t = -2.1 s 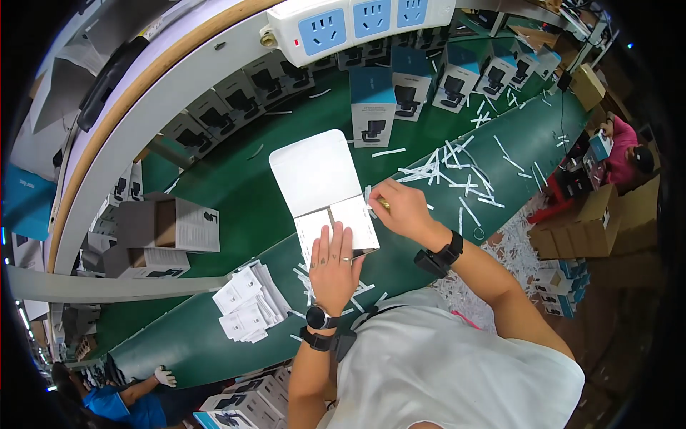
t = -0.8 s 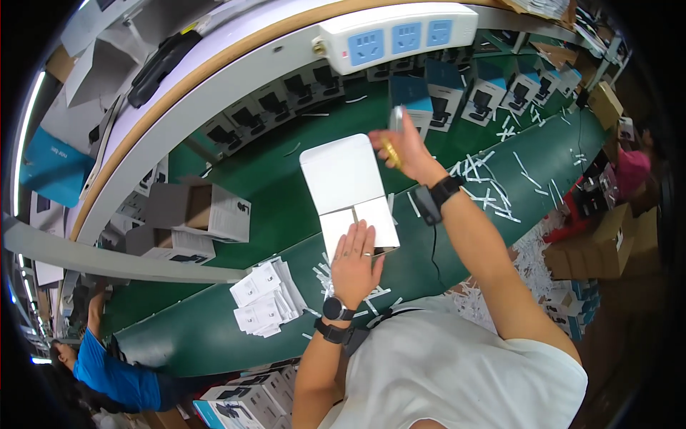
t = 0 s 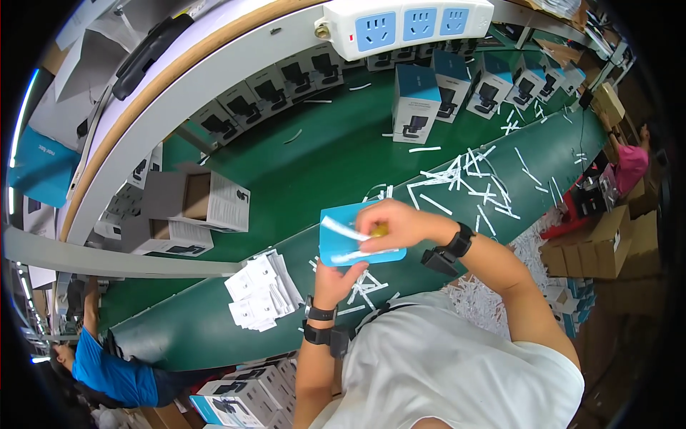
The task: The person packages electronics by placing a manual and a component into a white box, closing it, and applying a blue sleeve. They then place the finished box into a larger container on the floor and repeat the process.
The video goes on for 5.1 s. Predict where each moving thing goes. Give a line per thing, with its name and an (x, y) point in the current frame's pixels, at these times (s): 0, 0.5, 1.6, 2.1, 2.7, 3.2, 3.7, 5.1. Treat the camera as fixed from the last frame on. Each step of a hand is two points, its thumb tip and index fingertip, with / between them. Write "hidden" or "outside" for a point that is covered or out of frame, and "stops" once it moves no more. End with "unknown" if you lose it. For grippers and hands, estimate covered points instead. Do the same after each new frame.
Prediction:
white product box with blue lid: (359, 233) (360, 225) (372, 219) (390, 192) (407, 114) stops
white product box with blue lid: (202, 201) (202, 201) (202, 201) (202, 201) (277, 196) (388, 236) (372, 239) (365, 239)
small yellow pick tool: (378, 230) (411, 249) (393, 228) (377, 185) (405, 199) hidden hidden (415, 223)
left hand: (365, 265)/(357, 246) (360, 262)/(340, 234) (361, 256)/(360, 227) (276, 209)/(263, 180) (279, 233)/(275, 206) (329, 276)/(317, 269) (245, 272)/(250, 276) (383, 274)/(383, 244)
right hand: (370, 242)/(369, 231) (396, 258)/(391, 228) (382, 251)/(372, 214) (362, 207)/(359, 165) (391, 206)/(394, 180) (416, 242)/(415, 229) (429, 242)/(425, 224) (407, 221)/(411, 219)

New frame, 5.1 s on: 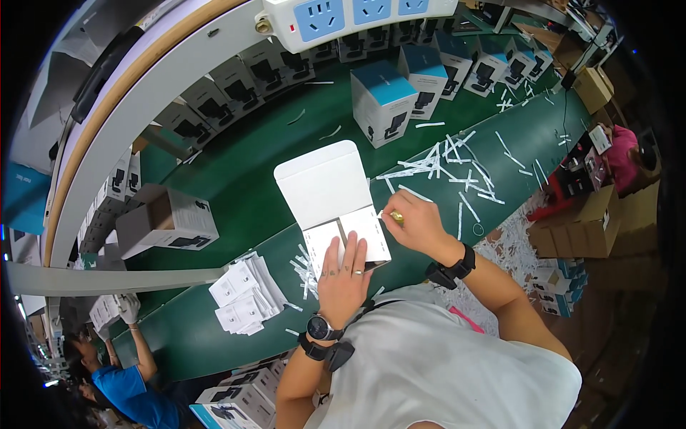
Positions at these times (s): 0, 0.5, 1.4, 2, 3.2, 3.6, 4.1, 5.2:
white product box with blue lid: (345, 238) (339, 244) (348, 245) (348, 243) (348, 242) (356, 238) (355, 123) (367, 103)
white product box with blue lid: (171, 222) (171, 222) (171, 222) (171, 222) (171, 222) (171, 222) (169, 206) (339, 231)
small yellow pick tool: (396, 217) (340, 230) (362, 244) hidden (386, 247) (388, 233) hidden hidden
left hand: (366, 273)/(363, 242) (369, 271)/(362, 247) (362, 279)/(355, 257) (356, 275)/(299, 249) (359, 273)/(357, 244) (352, 273)/(317, 223) (224, 185)/(217, 182) (258, 324)/(240, 306)
right hand: (387, 216)/(391, 213) (331, 235)/(337, 228) (352, 258)/(350, 247) (396, 166)/(389, 173) (374, 266)/(363, 230) (376, 264)/(355, 222) (359, 129)/(372, 100) (384, 230)/(384, 210)

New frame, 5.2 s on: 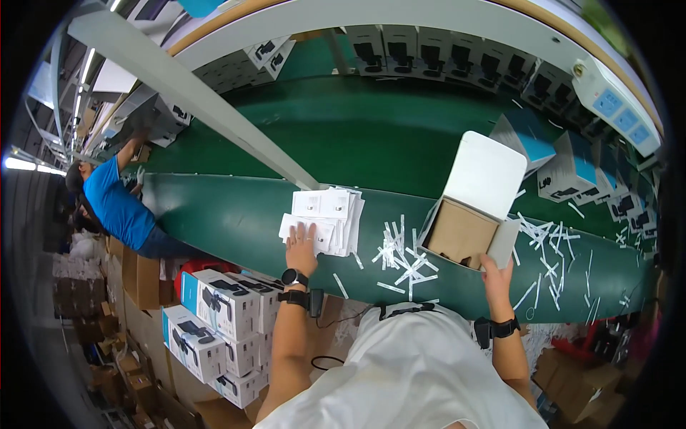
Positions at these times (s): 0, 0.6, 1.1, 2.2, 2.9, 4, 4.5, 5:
white product box with blue lid: (463, 231) (460, 231) (460, 231) hidden (449, 226) (459, 239) (435, 200) (449, 224)
small yellow pick tool: hidden (511, 292) (500, 288) (501, 244) (478, 240) hidden hidden (456, 240)
white folded manual: (303, 228) (302, 223) (427, 217) hidden hidden hidden hidden hidden
left hand: (310, 251)/(308, 226) (302, 232)/(297, 230) (420, 237)/(426, 207) unknown
right hand: (481, 256)/(490, 240) (491, 288)/(497, 271) (486, 279)/(487, 268) (495, 235)/(502, 237) (471, 230)/(478, 232) (530, 167)/(498, 178) (450, 240)/(454, 224) (451, 245)/(456, 241)

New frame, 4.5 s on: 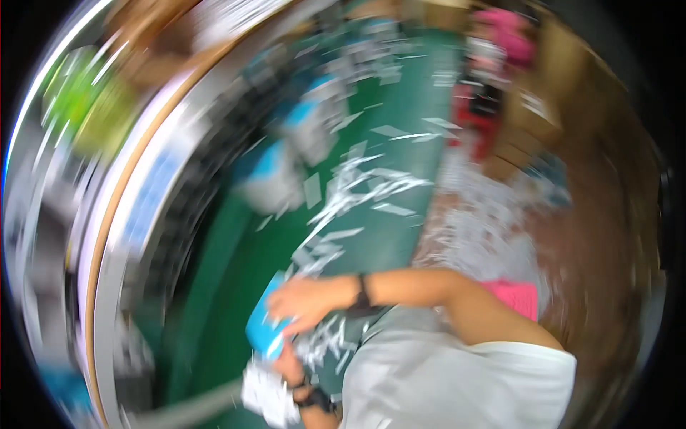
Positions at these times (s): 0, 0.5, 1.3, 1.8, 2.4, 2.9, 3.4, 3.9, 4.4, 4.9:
white product box with blue lid: (268, 316) (276, 326) (279, 323) (280, 322) (279, 318) (283, 323) (239, 220) stops
small yellow pick tool: hidden (283, 333) (300, 283) (328, 306) (324, 312) hidden hidden hidden hidden hidden
left hand: (285, 337)/(278, 331) (305, 340)/(294, 334) (305, 338)/(260, 345) (306, 344)/(278, 338) (310, 329)/(286, 318) (306, 357)/(261, 323) (225, 275)/(209, 257) (486, 302)/(496, 303) (609, 255)/(605, 255) (604, 186)/(599, 186)
right hand: (287, 332)/(278, 321) (287, 338)/(283, 333) (298, 301)/(289, 290) (319, 315)/(307, 311) (322, 317)/(301, 310) (312, 329)/(272, 310) (330, 243)/(326, 237) (454, 190)/(454, 190) (569, 195)/(566, 194) (575, 192)/(574, 193)

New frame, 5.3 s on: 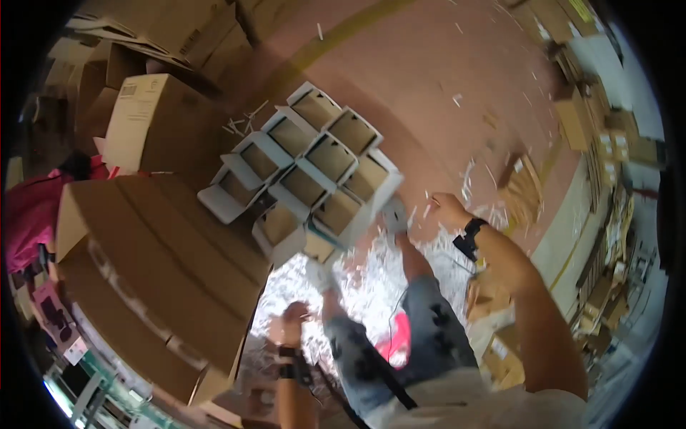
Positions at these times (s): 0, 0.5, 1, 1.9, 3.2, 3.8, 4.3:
white product box with blue lid: (279, 227) (273, 248) (329, 378) outside outside outside outside
white product box with blue lid: (336, 214) (343, 228) (368, 339) outside outside stops
white product box with blue lid: (368, 180) (373, 188) (394, 299) outside outside stops
left hand: (299, 309)/(305, 307) (303, 267)/(309, 262) (320, 383)/(324, 369) outside outside outside outside
right hand: (428, 216)/(427, 209) (374, 168)/(370, 174) (388, 235)/(378, 245) outside outside outside outside

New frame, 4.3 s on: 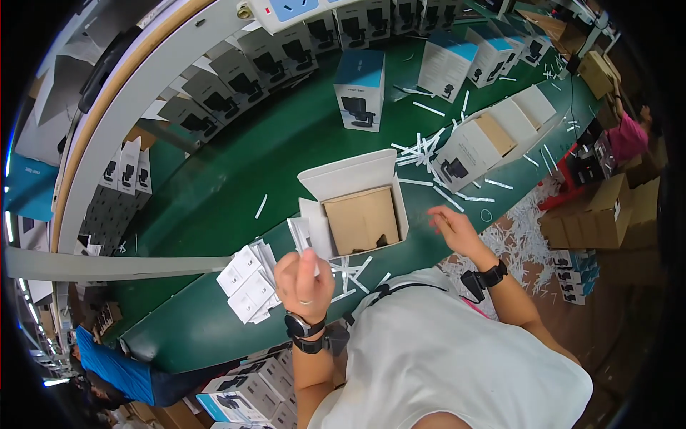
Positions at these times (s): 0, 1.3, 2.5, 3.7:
small yellow pick tool: hidden (395, 274) (418, 203) hidden
white folded manual: (302, 238) (318, 244) hidden hidden
left hand: (308, 255)/(306, 248) (316, 252)/(285, 249) (380, 250)/(377, 222) (395, 243)/(381, 215)
right hand: (436, 217)/(430, 209) (379, 283)/(360, 269) (407, 199)/(410, 196) (416, 73)/(404, 76)

